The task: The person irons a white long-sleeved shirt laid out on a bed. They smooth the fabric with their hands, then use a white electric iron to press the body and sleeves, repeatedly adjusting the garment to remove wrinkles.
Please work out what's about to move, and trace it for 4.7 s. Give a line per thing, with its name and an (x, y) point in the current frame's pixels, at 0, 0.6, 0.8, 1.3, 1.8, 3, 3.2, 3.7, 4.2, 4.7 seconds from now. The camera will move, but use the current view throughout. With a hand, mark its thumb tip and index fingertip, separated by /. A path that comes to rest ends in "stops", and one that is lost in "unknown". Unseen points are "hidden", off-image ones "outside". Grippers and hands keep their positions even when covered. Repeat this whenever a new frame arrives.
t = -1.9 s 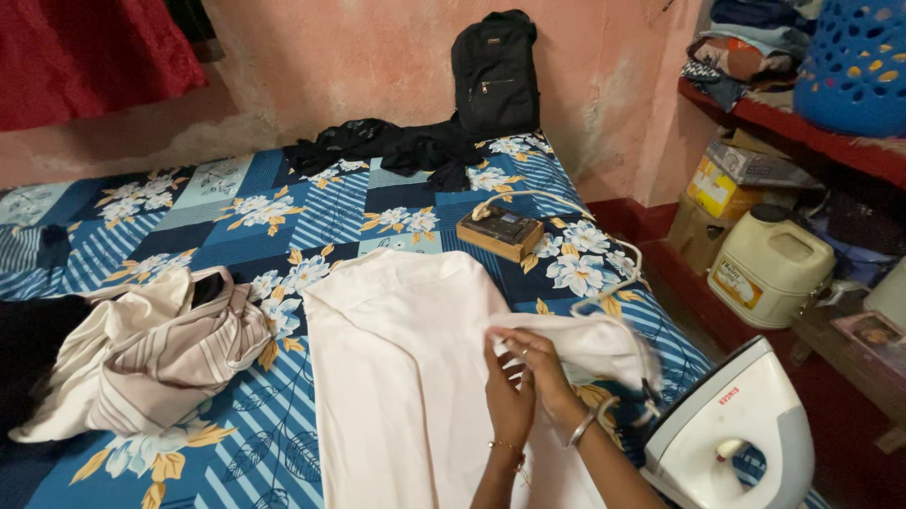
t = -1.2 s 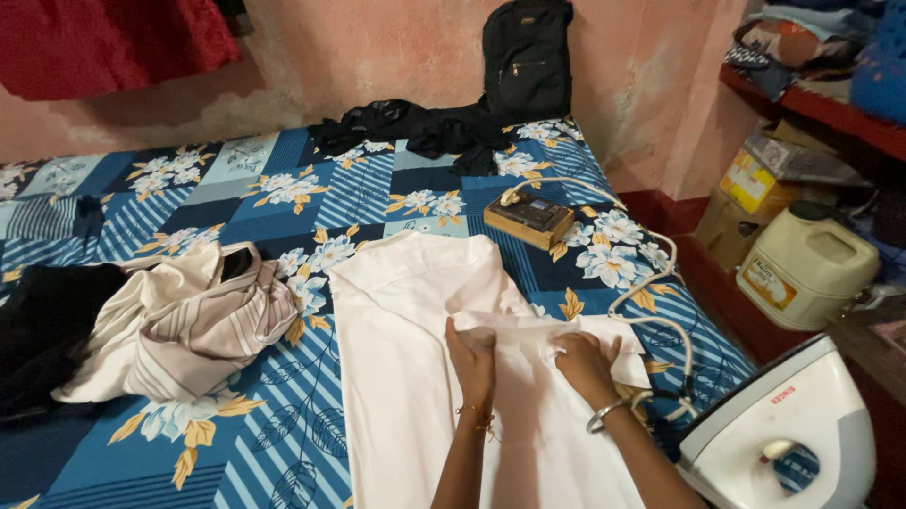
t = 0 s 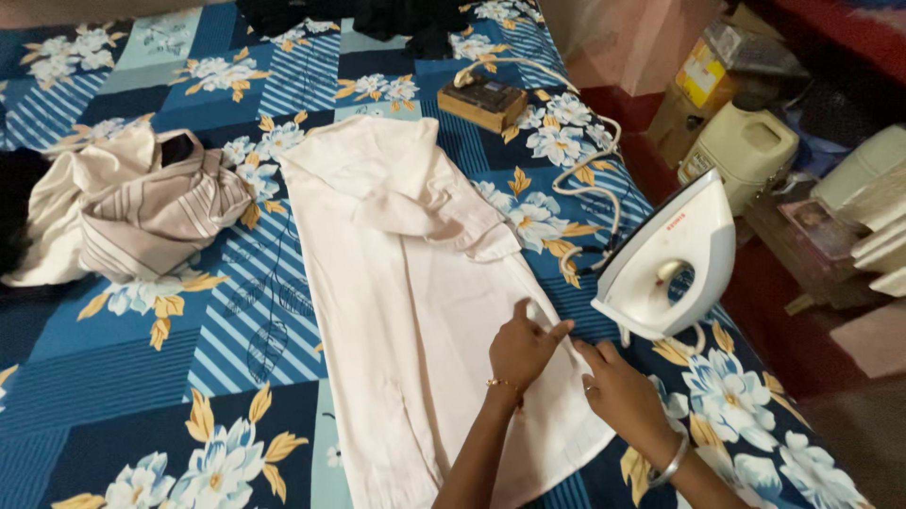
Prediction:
white long-sleeved shirt: (432, 304) (413, 314) (411, 316) (416, 318) (412, 317) (389, 291) (390, 284) (384, 276) (381, 281) (393, 305)
left hand: (565, 326)/(530, 306) (497, 359)/(472, 325) (491, 369)/(474, 327) (527, 439)/(530, 425) (527, 439)/(516, 435) (458, 249)/(449, 246) (465, 232)/(453, 235) (427, 239)/(408, 230) (448, 287)/(411, 242) (469, 373)/(467, 339)
right hand: (583, 381)/(573, 340) (570, 439)/(540, 408) (562, 456)/(536, 434) (569, 437)/(564, 416) (559, 436)/(565, 433) (481, 351)/(469, 314) (472, 349)/(478, 312) (488, 357)/(474, 325) (486, 409)/(491, 384) (537, 442)/(532, 415)

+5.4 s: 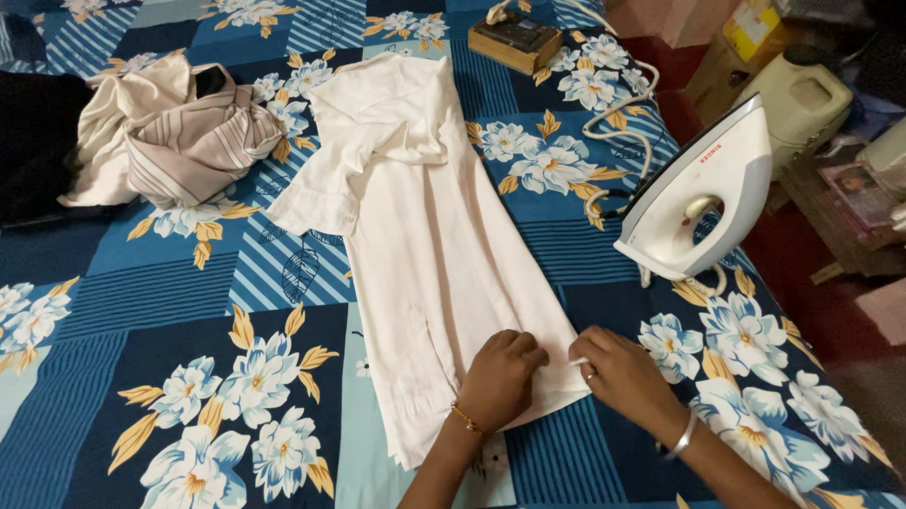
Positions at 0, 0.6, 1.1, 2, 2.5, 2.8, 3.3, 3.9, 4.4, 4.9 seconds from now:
white long-sleeved shirt: (425, 243) (420, 242) (398, 216) (410, 225) (419, 238) stops
left hand: (523, 373)/(540, 367) (513, 308)/(500, 291) (457, 195)/(444, 181) (483, 254)/(464, 228) (505, 296)/(497, 296) (501, 313)/(494, 290) (534, 345)/(528, 339) (528, 368)/(530, 357) (528, 358)/(520, 346) (520, 338)/(509, 316)
right hand: (584, 365)/(576, 356) (522, 336)/(526, 309) (454, 241)/(465, 201) (512, 347)/(514, 318) (562, 361)/(558, 341) (568, 354)/(564, 338) (574, 351)/(577, 334) (578, 359)/(574, 351) (563, 372)/(564, 353) (544, 344)/(543, 331)

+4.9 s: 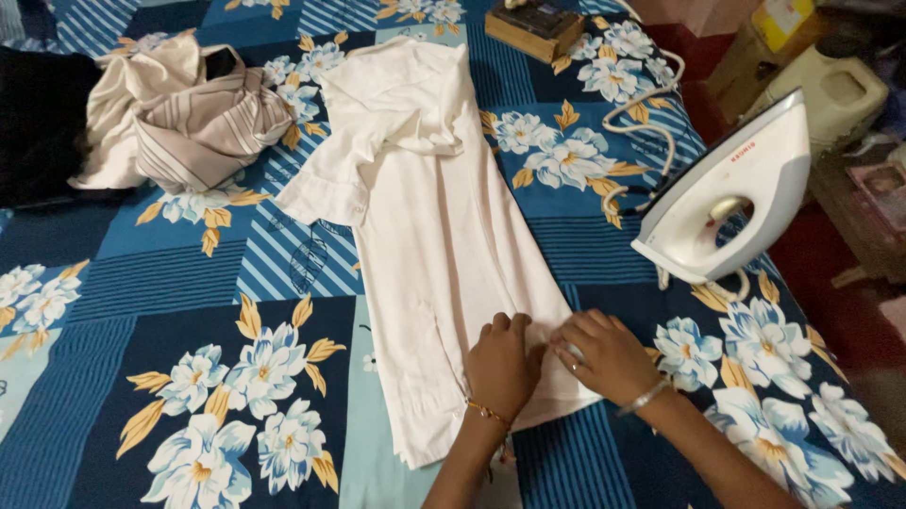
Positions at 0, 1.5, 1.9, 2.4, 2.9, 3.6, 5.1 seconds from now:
white long-sleeved shirt: (432, 238) (405, 169) (413, 159) (415, 153) (412, 156) (414, 214) (422, 213)
left hand: (536, 347)/(526, 323) (362, 112)/(356, 103) (410, 71)/(396, 54) (412, 51)/(402, 50) (432, 73)/(426, 52) (504, 276)/(472, 247) (507, 319)/(482, 275)
right hand: (561, 353)/(560, 340) (449, 148)/(448, 123) (452, 149)/(450, 126) (455, 150)/(456, 122) (458, 161)/(457, 135) (526, 328)/(524, 290) (502, 322)/(501, 260)

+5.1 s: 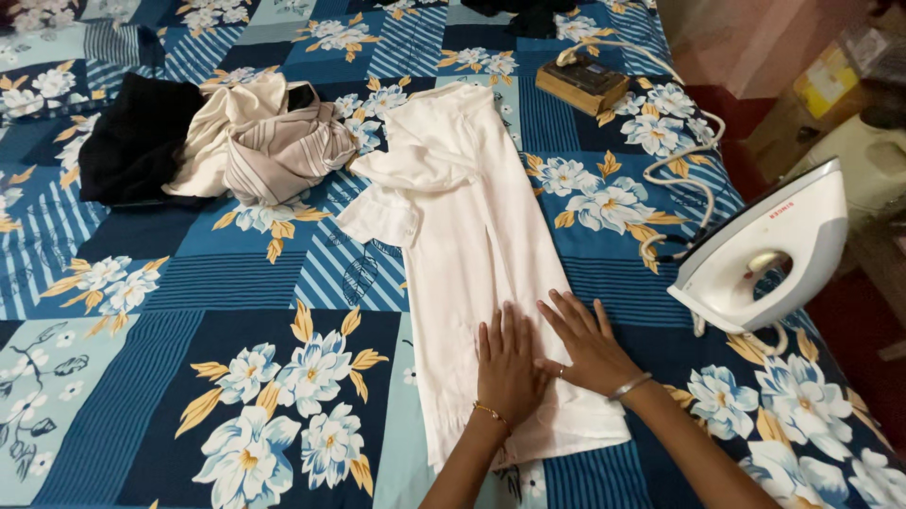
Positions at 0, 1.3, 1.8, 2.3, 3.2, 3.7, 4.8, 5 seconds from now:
white long-sleeved shirt: (474, 254) (492, 238) (492, 238) (492, 238) (475, 264) (477, 257) (462, 257) (465, 246)
white electric iron: (764, 254) (764, 254) (758, 246) (738, 240) (588, 339) (586, 340) (560, 312) (558, 290)
left hand: (545, 362)/(523, 316) (585, 286)/(583, 251) (758, 300)/(755, 278) (765, 308)/(776, 274) (571, 399)/(570, 384) (573, 402)/(572, 390) (572, 399)/(563, 394) (568, 390)/(561, 384)
right hand: (540, 364)/(542, 304) (607, 274)/(619, 245) (775, 293)/(852, 281) (761, 286)/(772, 268) (580, 317)/(578, 281) (578, 316)/(571, 278) (552, 283)/(554, 251) (544, 267)/(547, 237)

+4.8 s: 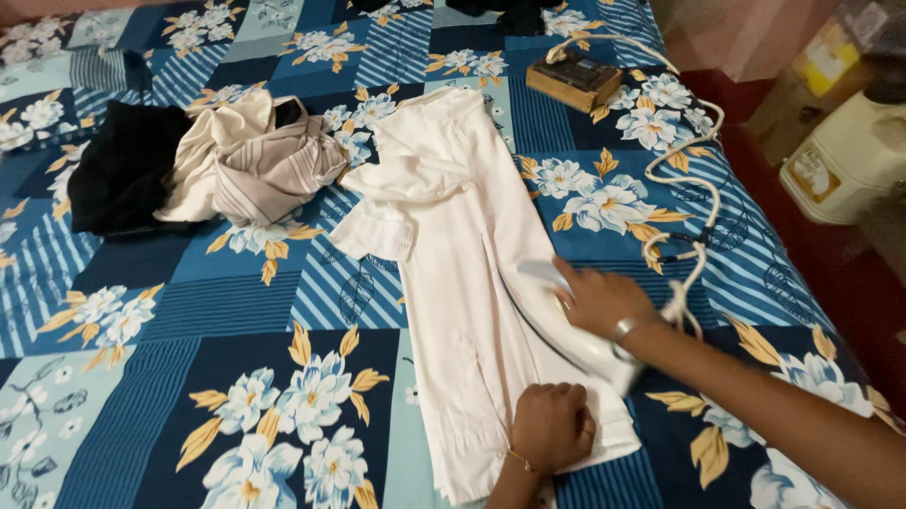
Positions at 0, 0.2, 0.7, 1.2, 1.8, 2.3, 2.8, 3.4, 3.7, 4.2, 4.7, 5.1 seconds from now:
white long-sleeved shirt: (464, 269) (467, 258) (473, 273) (468, 269) (461, 247) (462, 249) (458, 243) (451, 234) (449, 220) (451, 224) (448, 212) (453, 221)
white electric iron: (569, 322) (566, 299) (553, 271) (569, 292) (543, 223) (545, 217) (552, 231) (523, 198) (503, 158) (522, 177) (493, 135) (520, 178)
left hand: (586, 415)/(576, 410) (582, 405)/(573, 400) (595, 424)/(584, 423) (537, 321)/(537, 301) (517, 291)/(500, 266) (499, 215)/(488, 195) (497, 215)/(488, 190) (484, 204)/(481, 189) (477, 187)/(463, 162) stops
right hand: (559, 294)/(559, 260) (550, 276)/(551, 245) (537, 241)/(544, 217) (553, 261)/(557, 232) (528, 192)/(535, 173) (530, 188)/(541, 169) (540, 205)/(543, 180) (508, 168)/(514, 153) (491, 128)/(502, 118) (506, 145)/(509, 130) (475, 110)/(484, 98) (506, 148)/(512, 132)

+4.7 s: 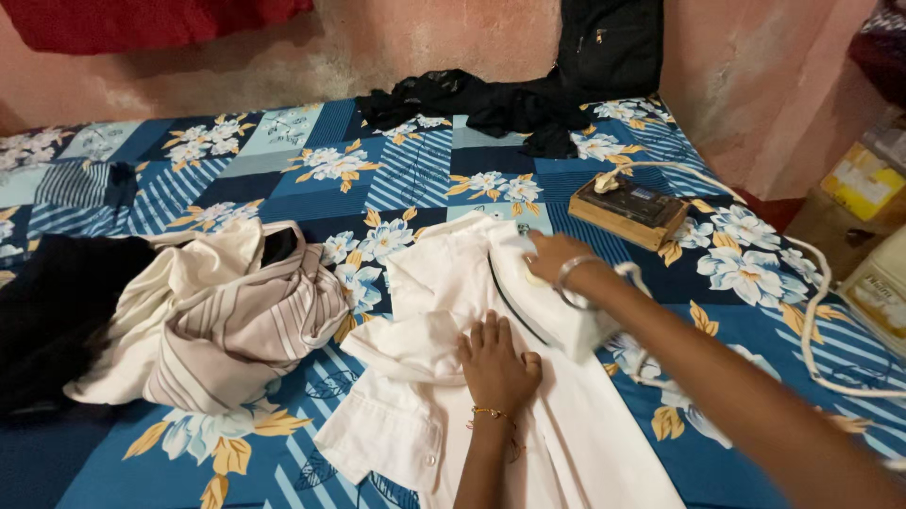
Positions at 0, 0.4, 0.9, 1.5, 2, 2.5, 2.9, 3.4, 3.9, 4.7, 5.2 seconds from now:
white long-sleeved shirt: (481, 382) (486, 394) (488, 393) (501, 444) (530, 501) outside outside outside outside outside outside
white electric iron: (549, 290) (597, 359) (596, 360) (585, 381) outside outside outside outside outside outside outside
left hand: (524, 354)/(500, 319) (524, 359)/(502, 324) (535, 385)/(516, 345) (564, 473)/(568, 454) outside outside outside outside outside outside outside
right hand: (526, 258)/(534, 241) (574, 315)/(577, 290) (574, 319)/(573, 290) (569, 344)/(576, 320) (646, 486)/(646, 435) outside outside/(666, 488) outside outside outside outside

